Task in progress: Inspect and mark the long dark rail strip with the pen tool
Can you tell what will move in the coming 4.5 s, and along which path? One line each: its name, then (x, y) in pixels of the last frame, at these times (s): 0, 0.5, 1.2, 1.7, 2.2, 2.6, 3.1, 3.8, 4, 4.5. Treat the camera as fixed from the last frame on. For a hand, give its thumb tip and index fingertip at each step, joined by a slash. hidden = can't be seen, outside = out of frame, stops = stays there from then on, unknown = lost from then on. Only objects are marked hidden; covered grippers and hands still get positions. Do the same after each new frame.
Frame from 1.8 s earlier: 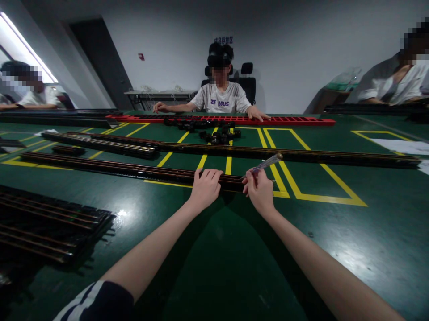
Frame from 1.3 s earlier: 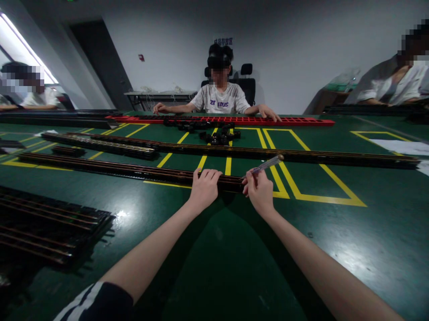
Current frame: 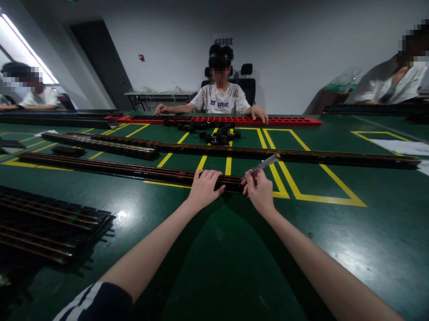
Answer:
left hand: (225, 184)/(222, 176) (224, 184)/(221, 175) (221, 182)/(220, 175) (219, 181)/(221, 175) (219, 182)/(222, 176) (218, 182)/(222, 176) (218, 182)/(223, 175) (215, 182)/(223, 175) stops

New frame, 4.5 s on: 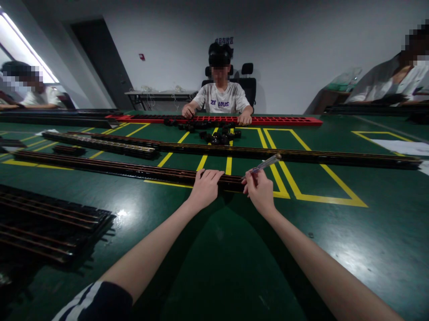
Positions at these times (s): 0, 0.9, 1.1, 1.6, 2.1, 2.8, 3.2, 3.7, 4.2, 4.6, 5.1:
long dark rail strip with copper lines: (131, 170) (129, 169) (129, 169) (128, 170) (127, 169) (126, 169) (126, 169) stops
translucent pen tool with metal tip: (265, 165) (266, 165) (266, 166) (266, 166) (269, 165) (266, 164) (266, 164) (267, 164) (267, 164) (270, 165) (276, 166)
left hand: (214, 181)/(224, 174) (226, 184)/(223, 175) (225, 183)/(222, 175) (223, 183)/(223, 175) (221, 182)/(224, 174) (220, 182)/(223, 174) (220, 182)/(223, 175) (219, 181)/(222, 175) stops
right hand: (245, 172)/(245, 176) (246, 171)/(247, 177) (246, 171)/(246, 177) (246, 171)/(246, 177) (248, 170)/(248, 177) (247, 171)/(247, 176) (246, 171)/(247, 176) (247, 171)/(247, 176) (247, 171)/(247, 176) (250, 170)/(250, 176) (256, 168)/(254, 175)

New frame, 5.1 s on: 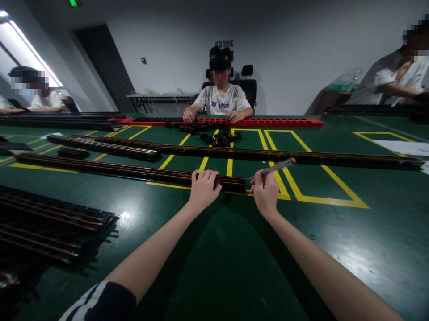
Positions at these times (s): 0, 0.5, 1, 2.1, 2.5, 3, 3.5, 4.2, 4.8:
long dark rail strip with copper lines: (126, 171) (125, 171) (127, 171) (132, 172) (132, 172) (143, 173) (143, 173) (144, 174) (149, 174)
translucent pen tool with metal tip: (276, 168) (255, 188) (240, 197) (244, 194) (241, 194) (240, 193) (241, 194) (240, 194) (240, 191)
right hand: (256, 170)/(255, 177) (247, 175)/(243, 174) (235, 189)/(235, 187) (244, 189)/(240, 186) (238, 185)/(239, 185) (243, 185)/(237, 185) (244, 187)/(238, 185) (238, 185)/(238, 185) (243, 187)/(239, 185)

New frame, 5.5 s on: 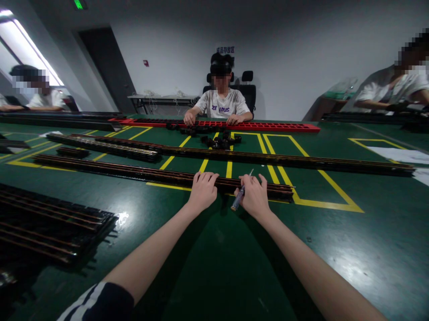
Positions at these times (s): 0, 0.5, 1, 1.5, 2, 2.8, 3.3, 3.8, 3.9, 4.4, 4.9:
long dark rail strip with copper lines: (156, 176) (160, 177) (169, 178) (170, 178) (181, 180) (191, 182) (191, 182) (200, 182) (202, 182) (202, 183) (212, 184)
right hand: (239, 189)/(240, 187) (242, 190)/(239, 187) (244, 189)/(243, 187) (242, 188)/(240, 186) (246, 189)/(242, 187) (247, 187)/(243, 188) (241, 188)/(239, 188) (245, 188)/(239, 188) (246, 188)/(239, 188) (237, 188)/(237, 188) (246, 188)/(241, 187)

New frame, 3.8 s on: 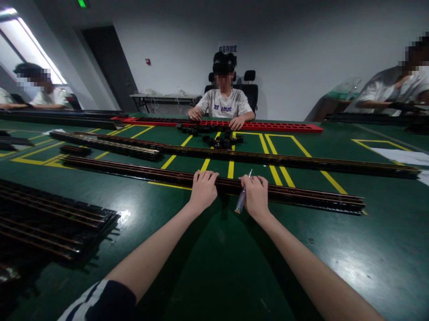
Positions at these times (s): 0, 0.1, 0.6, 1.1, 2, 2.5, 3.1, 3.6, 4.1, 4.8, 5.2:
long dark rail strip with copper lines: (202, 182) (204, 182) (204, 182) (214, 184) (226, 185) (227, 185) (236, 187) (237, 187) (249, 189) (252, 190) (260, 192)

